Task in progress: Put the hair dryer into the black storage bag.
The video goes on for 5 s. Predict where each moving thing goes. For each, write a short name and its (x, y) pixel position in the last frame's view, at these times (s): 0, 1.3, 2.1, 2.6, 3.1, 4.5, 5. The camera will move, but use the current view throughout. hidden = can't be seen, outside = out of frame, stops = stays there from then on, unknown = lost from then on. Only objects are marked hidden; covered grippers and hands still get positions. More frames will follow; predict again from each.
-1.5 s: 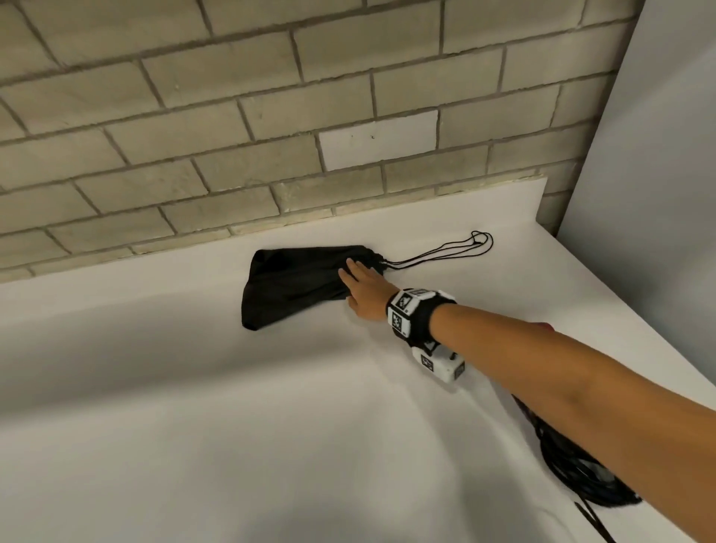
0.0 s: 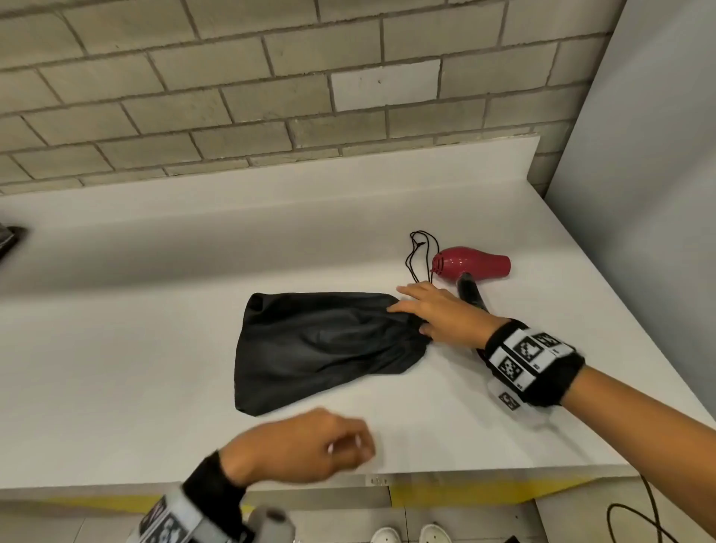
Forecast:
black drawstring storage bag: hidden (376, 283) (377, 291) (385, 296) (385, 294) (408, 263) (400, 282)
red hair dryer with black cord: (469, 272) (469, 272) (469, 272) (469, 272) (498, 256) hidden hidden

